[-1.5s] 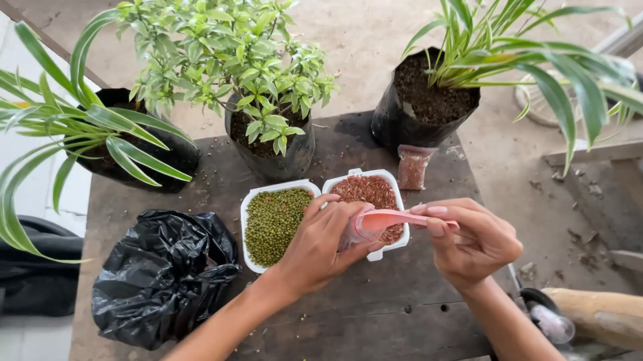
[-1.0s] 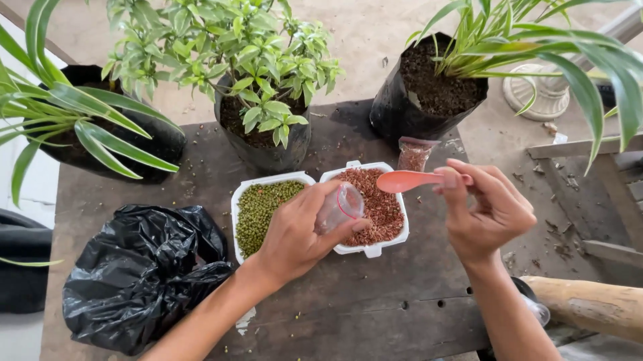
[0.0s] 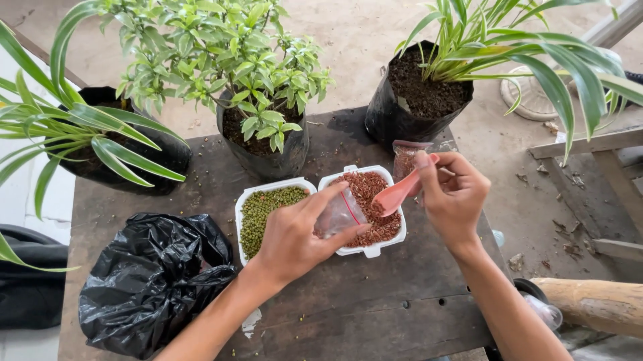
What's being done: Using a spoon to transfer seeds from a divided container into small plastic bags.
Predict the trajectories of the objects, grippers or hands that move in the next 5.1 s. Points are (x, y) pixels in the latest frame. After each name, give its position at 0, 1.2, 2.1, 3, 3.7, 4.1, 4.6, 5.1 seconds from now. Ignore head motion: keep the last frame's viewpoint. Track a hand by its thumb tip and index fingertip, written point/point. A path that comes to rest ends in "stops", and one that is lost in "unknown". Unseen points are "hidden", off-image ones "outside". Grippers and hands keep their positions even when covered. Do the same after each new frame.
pink plastic spoon: (405, 187) (382, 211) (378, 205) (385, 195) (392, 208) (390, 205) (401, 169) (388, 189)
small clear zip bag with red seal: (339, 215) (339, 224) (332, 208) (335, 209) (346, 226) (343, 223) (307, 201) (316, 199)
left hand: (368, 230)/(350, 182) (366, 235)/(354, 189) (354, 216)/(348, 180) (365, 223)/(349, 178) (370, 241)/(357, 198) (369, 237)/(357, 192) (290, 179)/(333, 171) (319, 198)/(342, 177)
right hand: (425, 157)/(422, 167) (408, 222)/(411, 213) (387, 191)/(390, 195) (397, 167)/(398, 174) (417, 186)/(419, 197) (415, 205)/(420, 203) (419, 157)/(425, 158) (404, 165)/(407, 165)

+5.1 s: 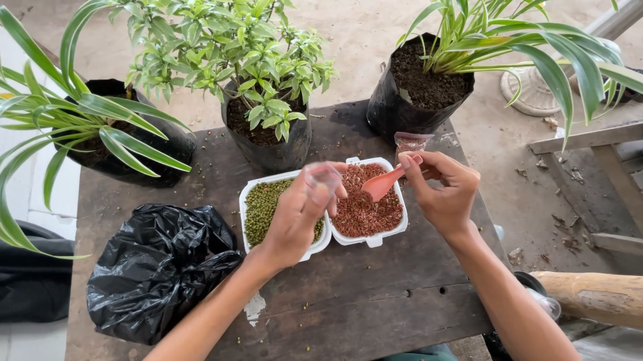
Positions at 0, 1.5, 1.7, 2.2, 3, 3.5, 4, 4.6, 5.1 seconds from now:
pink plastic spoon: (390, 178) (404, 163) (400, 163) (404, 172) (404, 196) (382, 214) (411, 175) (415, 174) (403, 181)
small clear zip bag with red seal: (320, 188) (334, 200) (321, 195) (310, 195) (352, 218) (355, 218) (338, 202) (304, 192) (334, 186)
left hand: (324, 186)/(345, 166) (356, 211)/(352, 175) (318, 174)/(352, 178) (287, 160)/(343, 166) (377, 231)/(363, 197) (378, 233)/(371, 200) (360, 209)/(355, 185) (285, 158)/(341, 163) (351, 198)/(346, 150)
right hand: (406, 155)/(408, 155) (434, 150)/(432, 150) (405, 156)/(410, 157) (418, 148)/(417, 152) (431, 168)/(433, 173) (394, 209)/(400, 207) (451, 168)/(449, 168) (428, 157)/(432, 159) (423, 152)/(423, 157)

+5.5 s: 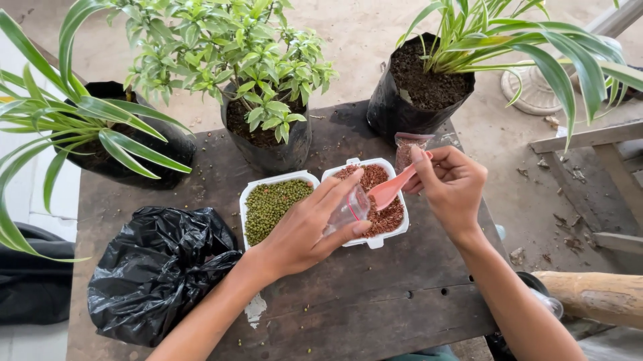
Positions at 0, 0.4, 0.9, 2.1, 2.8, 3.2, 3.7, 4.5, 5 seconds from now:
pink plastic spoon: (399, 182) (410, 189) (372, 223) (402, 165) (414, 176) (411, 177) (386, 203) (391, 165) (366, 187)
small clear zip bag with red seal: (347, 211) (352, 220) (351, 226) (323, 194) (341, 205) (354, 216) (351, 215) (326, 187) (317, 191)
left hand: (367, 226)/(363, 168) (373, 234)/(369, 191) (368, 236)/(368, 202) (306, 171)/(345, 165) (366, 218)/(354, 177) (377, 228)/(367, 191) (371, 226)/(367, 191) (321, 181)/(340, 162) (299, 171)/(333, 159)
right hand: (418, 150)/(417, 161) (446, 152)/(441, 165) (388, 215)/(396, 219) (420, 146)/(425, 151) (442, 139)/(439, 154) (440, 141)/(437, 157) (395, 201)/(405, 199) (417, 160)/(422, 156) (380, 187)/(380, 169)

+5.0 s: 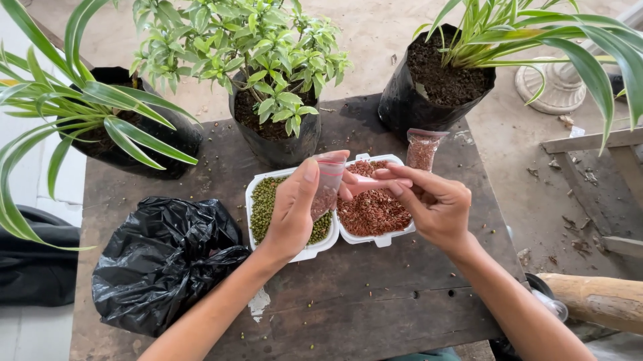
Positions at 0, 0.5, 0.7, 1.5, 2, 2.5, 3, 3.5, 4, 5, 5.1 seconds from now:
pink plastic spoon: (377, 185) (402, 169) (411, 168) (421, 175) (391, 200) (379, 203) (390, 196) (431, 159) (413, 171) (410, 194) (404, 195)
small clear zip bag with red seal: (327, 187) (341, 188) (350, 200) (355, 206) (357, 209) (355, 205) (355, 203) (344, 191) (320, 197) (360, 216) (358, 217)
left hand: (309, 166)/(344, 154) (340, 181)/(360, 160) (367, 206)/(370, 173) (379, 218)/(368, 175) (379, 221)/(372, 187) (379, 218)/(358, 175) (374, 216)/(356, 185) (354, 204)/(346, 195) (299, 176)/(356, 174) (382, 231)/(378, 191) (381, 229)/(375, 191)
right hand: (392, 185)/(392, 167) (418, 160)/(420, 146) (429, 153)/(432, 153) (448, 142)/(445, 152) (408, 185)/(410, 190) (389, 200)/(395, 195) (397, 194)/(405, 191) (468, 148)/(460, 153) (431, 148)/(432, 151) (440, 167)/(438, 172) (430, 173)/(428, 176)

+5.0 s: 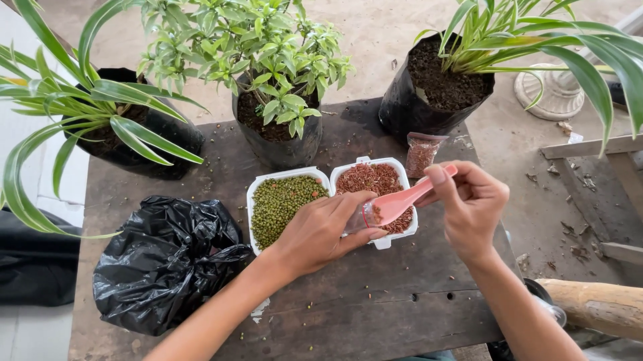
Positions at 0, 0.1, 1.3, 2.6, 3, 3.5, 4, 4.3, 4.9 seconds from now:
pink plastic spoon: (410, 197) (404, 198) (385, 202) (394, 164) (398, 178) (419, 174) (392, 199) (384, 201) (377, 202)
small clear zip bag with red seal: (360, 218) (357, 218) (353, 207) (319, 190) (339, 185) (356, 202) (359, 206) (355, 205) (353, 209)
left hand: (382, 232)/(378, 193) (380, 231)/(375, 193) (372, 223)/(373, 179) (299, 153)/(359, 163) (344, 185)/(354, 162) (370, 220)/(365, 173) (377, 218)/(374, 182) (378, 218)/(374, 176) (376, 228)/(376, 177)
right hand: (440, 170)/(437, 174) (429, 175)/(428, 178) (409, 209)/(413, 206) (407, 167)/(406, 168) (419, 160)/(416, 167) (454, 149)/(442, 160) (412, 188)/(407, 190) (409, 207)/(402, 202) (416, 188)/(402, 182)

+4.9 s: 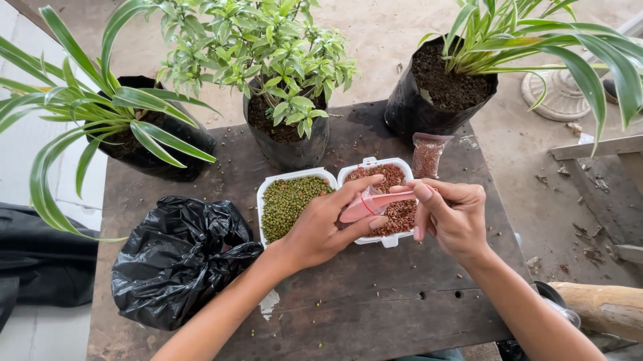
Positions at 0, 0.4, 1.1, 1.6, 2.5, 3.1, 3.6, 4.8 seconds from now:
pink plastic spoon: (383, 201) (422, 177) (422, 185) (401, 189) (399, 208) (434, 178) (429, 177) (404, 206)
small clear zip bag with red seal: (360, 207) (347, 195) (345, 188) (354, 196) (369, 214) (339, 193) (327, 187) (372, 215)
left hand: (382, 224)/(381, 175) (370, 207)/(375, 182) (366, 202)/(355, 170) (369, 213)/(359, 171) (389, 229)/(388, 188) (337, 174)/(370, 162) (316, 160)/(361, 158) (390, 229)/(382, 188)
right hand: (421, 186)/(407, 181) (470, 166)/(450, 172) (441, 157)/(440, 162) (417, 164)/(418, 173) (423, 201)/(419, 200) (476, 155)/(462, 159) (448, 147)/(442, 160) (432, 195)/(424, 192)

